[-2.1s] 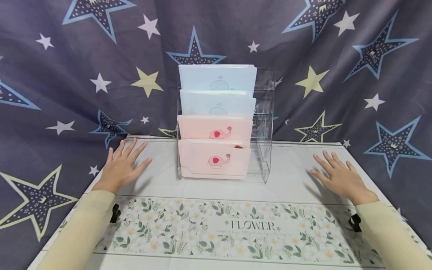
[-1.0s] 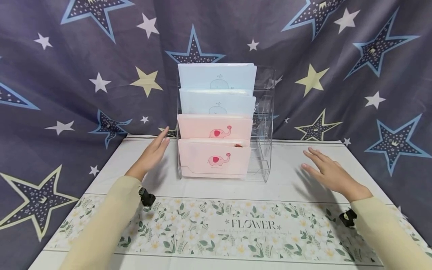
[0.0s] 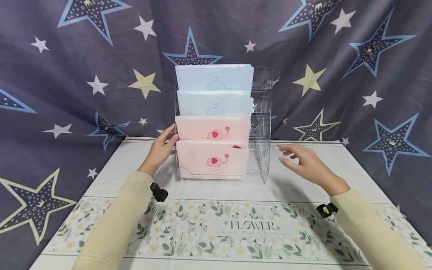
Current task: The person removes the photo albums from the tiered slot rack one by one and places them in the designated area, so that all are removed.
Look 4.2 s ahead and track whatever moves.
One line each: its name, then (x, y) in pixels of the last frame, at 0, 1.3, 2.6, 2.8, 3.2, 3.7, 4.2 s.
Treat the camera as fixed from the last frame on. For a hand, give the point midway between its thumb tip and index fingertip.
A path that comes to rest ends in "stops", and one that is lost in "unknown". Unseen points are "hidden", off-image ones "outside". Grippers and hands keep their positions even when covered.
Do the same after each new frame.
pink elephant photo album: (213, 160) (212, 160) (212, 161) (212, 161) (213, 161) (226, 145) (259, 135)
right hand: (274, 153) (237, 146) (231, 162) (231, 162) (234, 160) (247, 143) (278, 128)

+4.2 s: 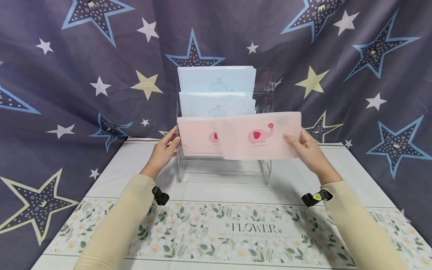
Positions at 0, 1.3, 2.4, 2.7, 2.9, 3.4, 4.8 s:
pink elephant photo album: (261, 137) hidden (310, 155) (310, 155) (310, 154) (308, 154) (304, 155)

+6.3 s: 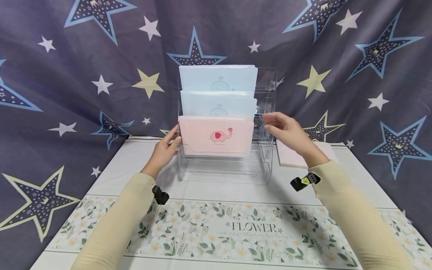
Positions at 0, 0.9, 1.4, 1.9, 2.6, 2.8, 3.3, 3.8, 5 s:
pink elephant photo album: (216, 136) (216, 136) (216, 136) (216, 136) (221, 129) (223, 130) (236, 122) (258, 125) (329, 157)
right hand: (259, 121) (242, 131) (237, 135) (235, 137) (240, 130) (243, 127) (257, 118) (282, 120) (351, 151)

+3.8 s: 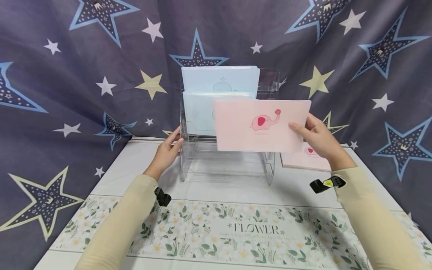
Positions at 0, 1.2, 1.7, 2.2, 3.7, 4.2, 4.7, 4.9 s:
pink elephant photo album: (261, 126) (332, 159) (329, 178) (327, 188) (325, 188) (318, 191) stops
right hand: (284, 121) (355, 152) (347, 168) (345, 182) (345, 179) (346, 175) unknown

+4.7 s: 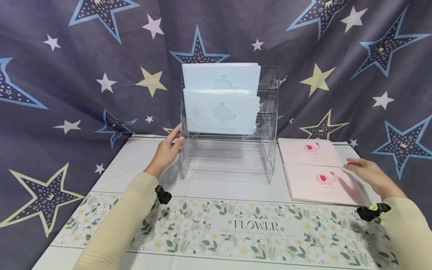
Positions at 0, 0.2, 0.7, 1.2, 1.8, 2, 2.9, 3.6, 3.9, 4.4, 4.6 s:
blue whale photo album: (221, 112) (221, 112) (221, 112) (221, 112) (221, 112) (221, 112) (218, 114) (224, 101) (237, 100) (257, 123) (261, 132)

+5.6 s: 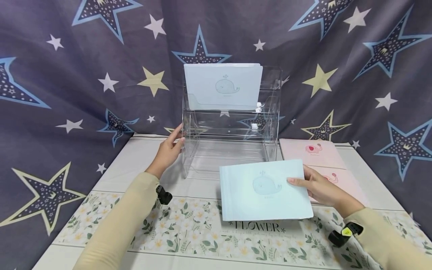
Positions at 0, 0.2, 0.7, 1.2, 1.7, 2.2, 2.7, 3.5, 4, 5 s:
blue whale photo album: (265, 190) (263, 197) (260, 202) stops
right hand: (280, 175) (278, 180) (275, 187) (279, 185) (282, 190) (282, 192) (279, 190) (282, 177) (282, 134) (260, 75)

